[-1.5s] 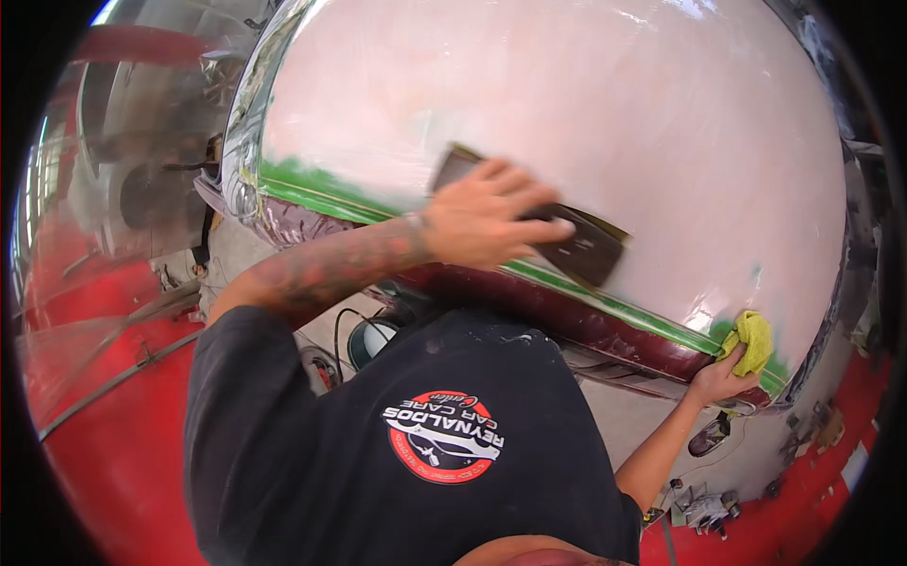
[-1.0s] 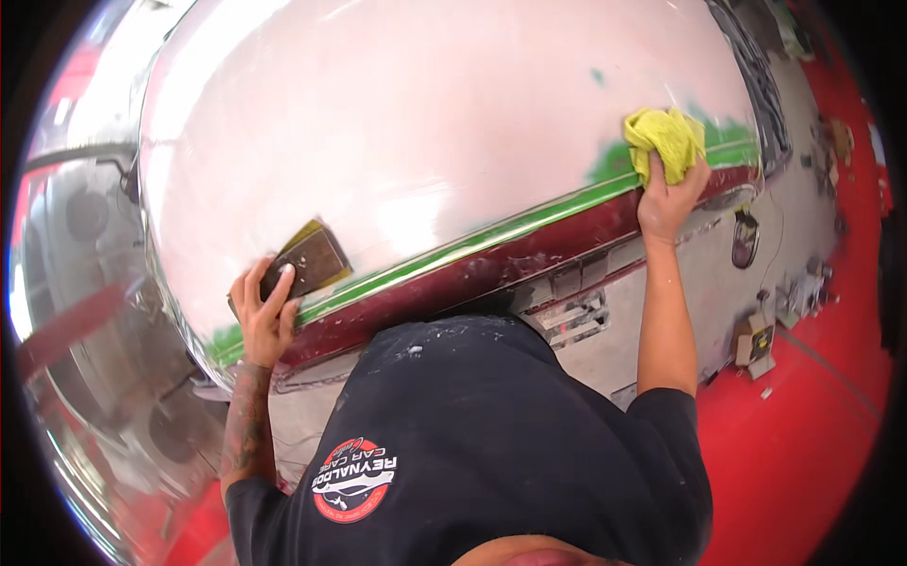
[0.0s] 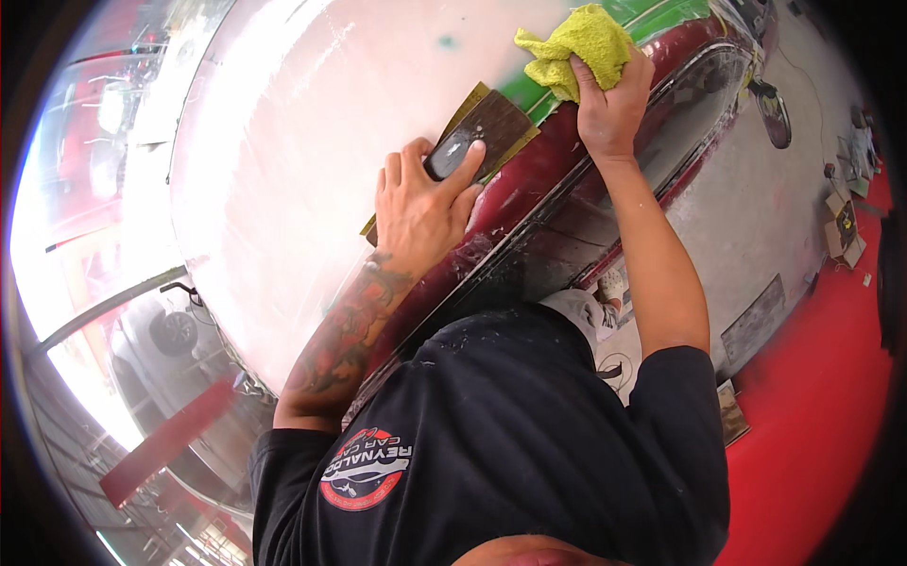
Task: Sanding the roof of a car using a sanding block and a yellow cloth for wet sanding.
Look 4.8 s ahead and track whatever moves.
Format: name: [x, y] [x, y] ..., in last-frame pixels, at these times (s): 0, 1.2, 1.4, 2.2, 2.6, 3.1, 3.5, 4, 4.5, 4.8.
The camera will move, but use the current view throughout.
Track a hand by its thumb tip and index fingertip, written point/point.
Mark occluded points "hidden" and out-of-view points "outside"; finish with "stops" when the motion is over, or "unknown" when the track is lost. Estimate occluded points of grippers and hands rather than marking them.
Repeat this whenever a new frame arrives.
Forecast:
dark sanding block with sandpaper: [448, 163] [454, 107] [450, 107] [388, 243] [389, 24] [421, 128] [430, 85] outside [401, 101] outside
yellow cloth: [577, 52] [588, 53] [593, 53] [611, 57] [599, 49] [609, 60] [605, 60] [600, 69] [609, 66] [609, 75]
left hand: [471, 189]/[479, 147] [481, 124]/[488, 85] [470, 128]/[479, 92] [393, 270]/[394, 239] [408, 37]/[413, 9] [431, 154]/[447, 117] [444, 108]/[444, 65] outside [415, 129]/[419, 81] outside
right hand: [566, 57]/[608, 38] [573, 58]/[614, 39] [576, 58]/[617, 41] [592, 63]/[632, 47] [584, 58]/[621, 40] [597, 71]/[638, 52] [594, 74]/[632, 53] [586, 91]/[629, 62] [596, 85]/[636, 57] [607, 94]/[643, 66]

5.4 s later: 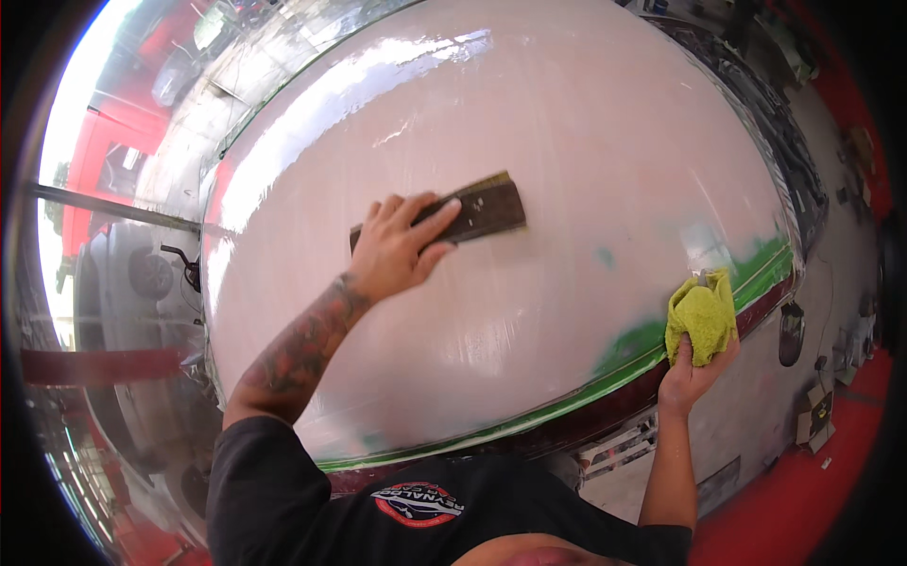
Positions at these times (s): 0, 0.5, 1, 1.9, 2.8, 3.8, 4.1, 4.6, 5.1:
dark sanding block with sandpaper: [439, 219] [413, 239] [394, 265] [293, 290] [268, 244] [319, 172] [560, 102] [281, 278] [454, 185]
yellow cloth: [700, 317] [702, 302] [298, 397] [268, 207] [268, 443] stops
left hand: [446, 246]/[454, 204] [428, 258]/[423, 213] [280, 398]/[274, 355] [276, 212]/[255, 193] [285, 446]/[255, 432] [283, 445]/[252, 431] [282, 444]/[251, 429] [282, 441]/[252, 426] [280, 437]/[251, 424]
right hand: [687, 333]/[724, 319] [694, 311]/[725, 297] [430, 290]/[376, 247] [287, 302]/[282, 284] [253, 255]/[251, 233] [304, 179]/[305, 154] [534, 96]/[547, 71] [272, 288]/[261, 272] [435, 195]/[435, 155]

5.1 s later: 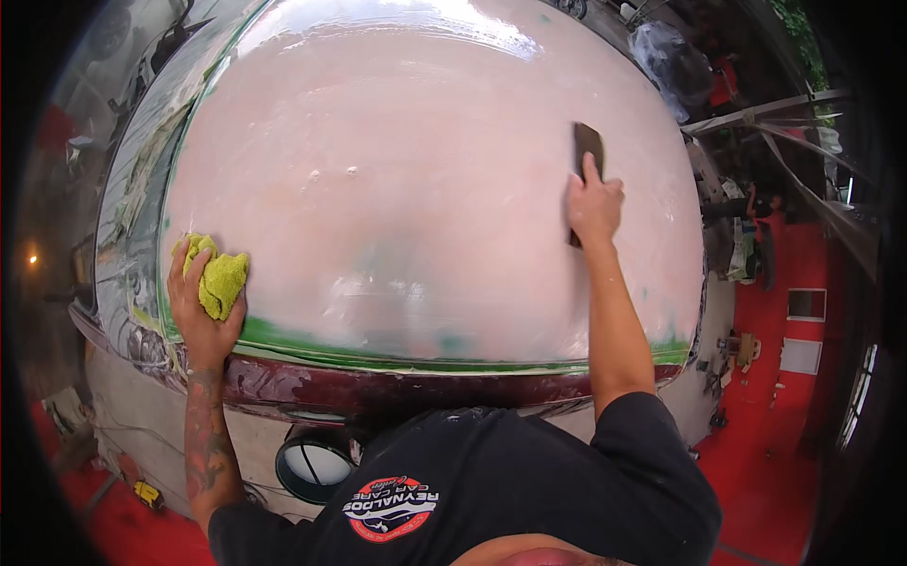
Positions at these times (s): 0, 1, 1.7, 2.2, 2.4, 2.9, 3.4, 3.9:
dark sanding block with sandpaper: [587, 184] [430, 259] [499, 281] [533, 277] [538, 281] [534, 292] [488, 317] [569, 246]
yellow cloth: [217, 277] [205, 273] [203, 269] stops
left hand: [230, 287]/[206, 246] [220, 279]/[198, 243] [215, 274]/[196, 239] stops
right hand: [573, 178]/[589, 156] [422, 278]/[428, 234] [497, 306]/[506, 267] [522, 297]/[539, 267] [523, 304]/[540, 273] [527, 314]/[540, 287] [494, 338]/[494, 313] [556, 268]/[572, 239]

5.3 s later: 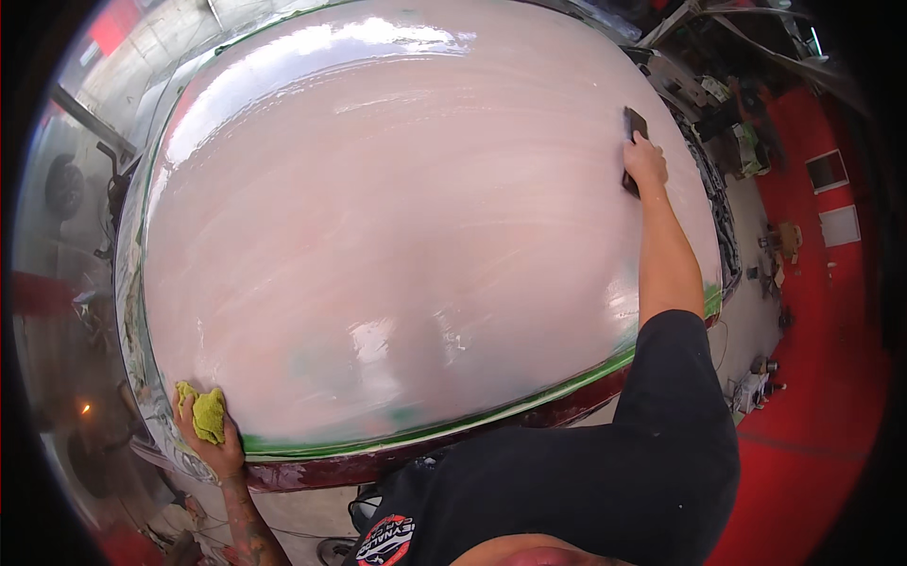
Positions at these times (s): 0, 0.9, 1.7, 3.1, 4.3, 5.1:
dark sanding block with sandpaper: [636, 151] [624, 131] [627, 122] [511, 88] [245, 255] [409, 247]
right hand: [624, 140]/[631, 130] [612, 121]/[617, 114] [615, 118]/[622, 108] [502, 91]/[505, 74] [256, 261]/[239, 236] [407, 267]/[395, 228]

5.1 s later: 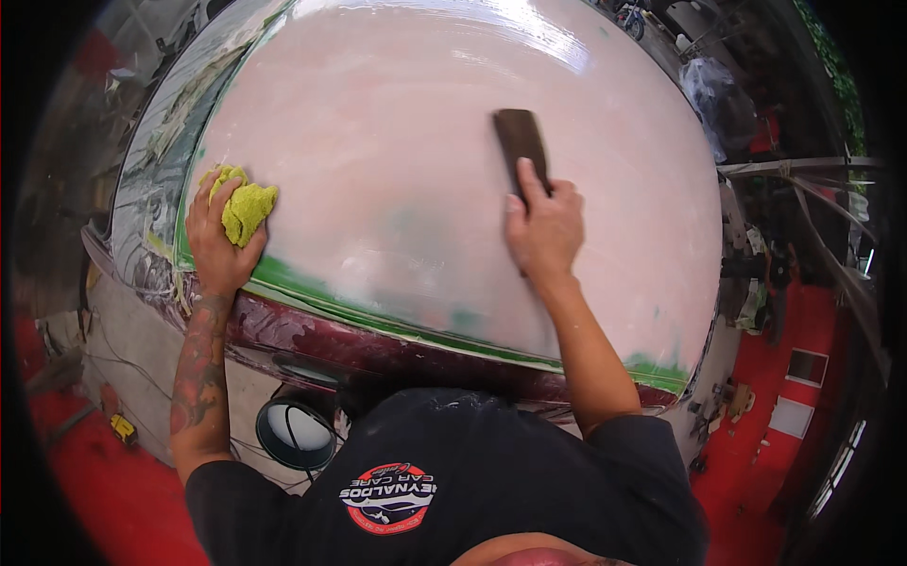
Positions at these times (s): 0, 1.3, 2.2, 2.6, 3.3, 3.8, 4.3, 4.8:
dark sanding block with sandpaper: [530, 191] [663, 295] [695, 296] [489, 82] [649, 141] [612, 95] [653, 125] [542, 35]
yellow cloth: [242, 205] [229, 201] [227, 208] [222, 206] [226, 213] [218, 216] [229, 215] [227, 218]
left hand: [253, 221]/[238, 175] [239, 210]/[226, 171] [233, 220]/[222, 179] [227, 220]/[218, 179] [232, 231]/[220, 184] [228, 231]/[215, 185] [235, 238]/[223, 189] [232, 239]/[220, 192]
right hand: [516, 205]/[529, 170] [652, 296]/[668, 284] [692, 280]/[700, 277] [479, 94]/[480, 71] [640, 136]/[645, 131] [607, 98]/[614, 91] [643, 117]/[649, 118] [537, 37]/[538, 34]

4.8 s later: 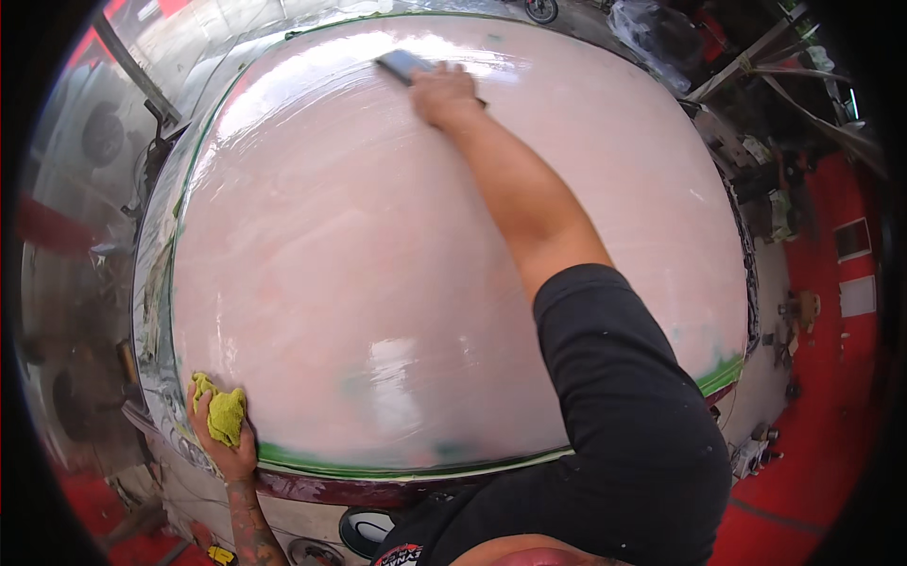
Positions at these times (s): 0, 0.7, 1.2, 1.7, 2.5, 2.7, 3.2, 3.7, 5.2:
dark sanding block with sandpaper: [428, 81] [362, 106] [618, 124] [353, 97] [576, 138] [277, 217] [700, 286] [315, 230] [291, 392]
yellow cloth: [222, 410] [227, 407] [225, 409] [226, 409] [228, 405] [226, 404] [230, 392] [238, 391] [318, 274]
left hand: [235, 424]/[206, 393] [241, 419]/[210, 388] [240, 420]/[210, 390] [240, 422]/[210, 392] [243, 416]/[211, 387] [242, 413]/[211, 383] [246, 403]/[213, 377] [260, 400]/[222, 374] [309, 413]/[281, 379]
right hand: [422, 88]/[425, 81] [351, 110]/[358, 97] [610, 121]/[619, 112] [344, 98]/[351, 94] [560, 141]/[569, 120] [278, 227]/[274, 205] [683, 273]/[698, 256] [299, 242]/[307, 197] [310, 276]/[320, 258]

